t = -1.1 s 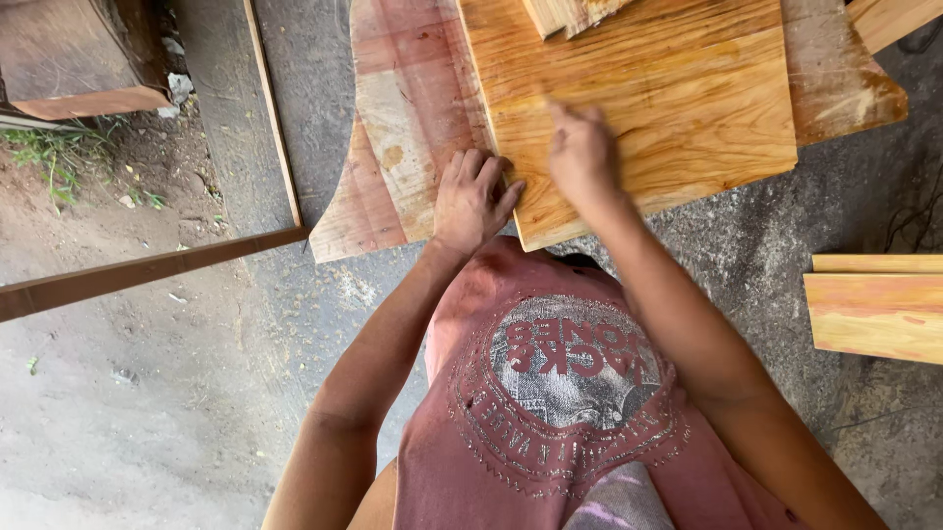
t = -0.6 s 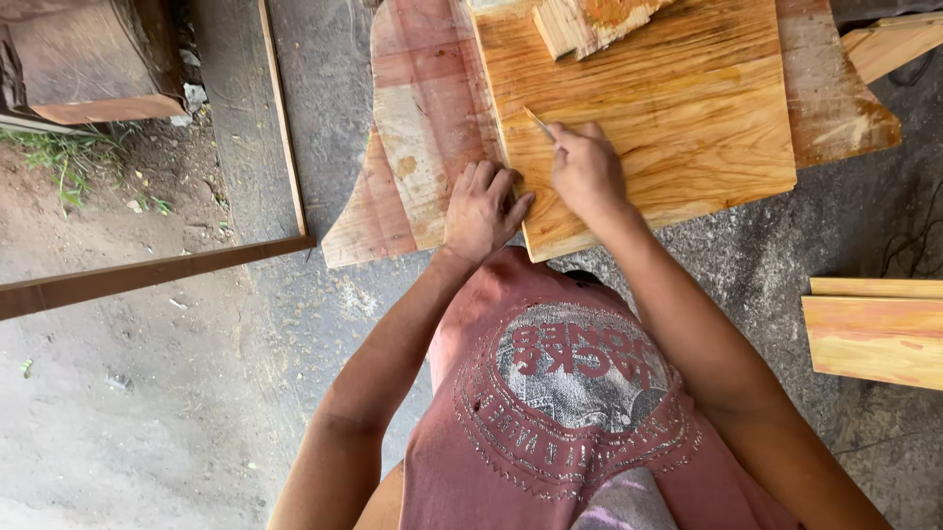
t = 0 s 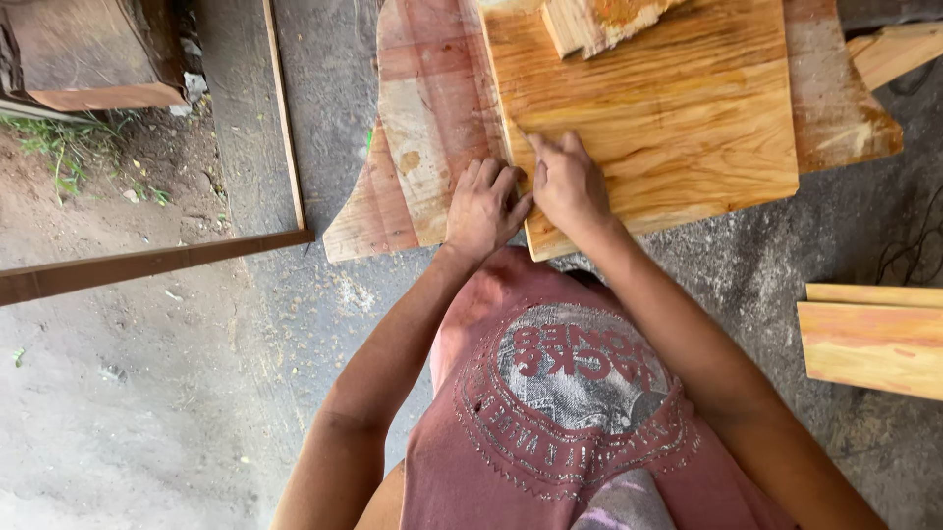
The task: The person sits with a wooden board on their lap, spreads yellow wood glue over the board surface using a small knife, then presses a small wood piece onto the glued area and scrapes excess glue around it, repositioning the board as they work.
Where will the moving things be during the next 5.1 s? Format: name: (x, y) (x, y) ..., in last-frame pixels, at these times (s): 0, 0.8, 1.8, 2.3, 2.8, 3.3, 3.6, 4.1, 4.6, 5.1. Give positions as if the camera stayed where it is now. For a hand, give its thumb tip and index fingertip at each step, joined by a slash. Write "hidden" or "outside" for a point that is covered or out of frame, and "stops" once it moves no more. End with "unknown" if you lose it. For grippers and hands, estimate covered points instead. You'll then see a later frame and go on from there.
small knife: (533, 144) (608, 122) (680, 110) (669, 122) (737, 122) (699, 121) (637, 121) (695, 114) (712, 115) (653, 183)
left hand: (531, 196)/(519, 175) (532, 195)/(519, 176) (529, 198)/(515, 182) (530, 200)/(516, 183) (533, 199)/(517, 181) (532, 198)/(517, 180) (531, 196)/(518, 179) (533, 195)/(519, 178) (533, 194)/(518, 177) (515, 142)/(486, 125)
right hand: (555, 156)/(548, 130) (598, 145)/(598, 118) (668, 116)/(649, 110) (661, 132)/(646, 111) (729, 124)/(725, 107) (687, 128)/(697, 101) (647, 136)/(642, 104) (681, 131)/(685, 101) (699, 133)/(707, 94) (648, 191)/(654, 173)

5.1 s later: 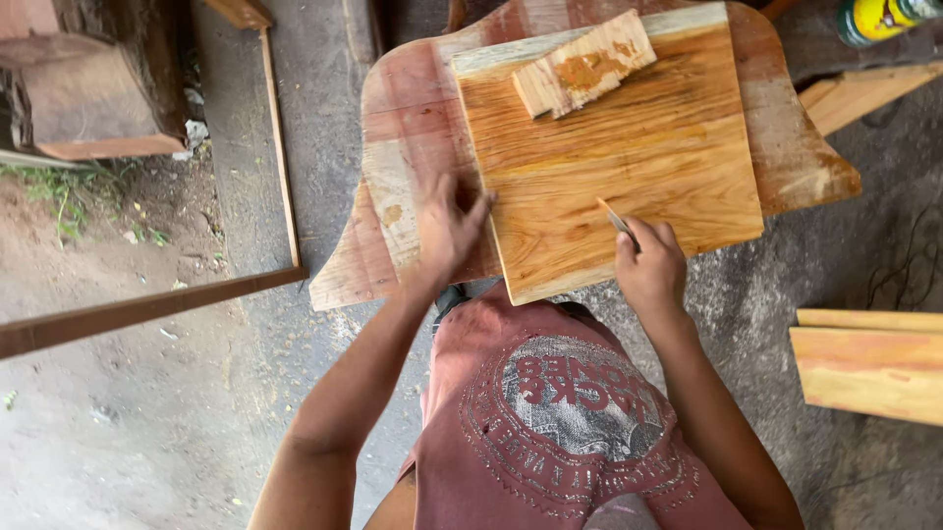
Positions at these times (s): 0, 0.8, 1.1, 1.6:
large orange wooden board: (610, 150) (620, 171) (620, 181) (610, 149)
small knife: (625, 230) (651, 303) (701, 259) (701, 153)
small wood piece smeared with glue: (584, 66) (577, 93) (542, 169) (543, 204)
left hand: (493, 194)/(467, 178) (513, 105)/(466, 75) (500, 232)/(448, 214) (546, 262)/(481, 266)
right hand: (621, 238)/(625, 221) (627, 292)/(631, 292) (668, 257)/(677, 252) (678, 166)/(696, 173)

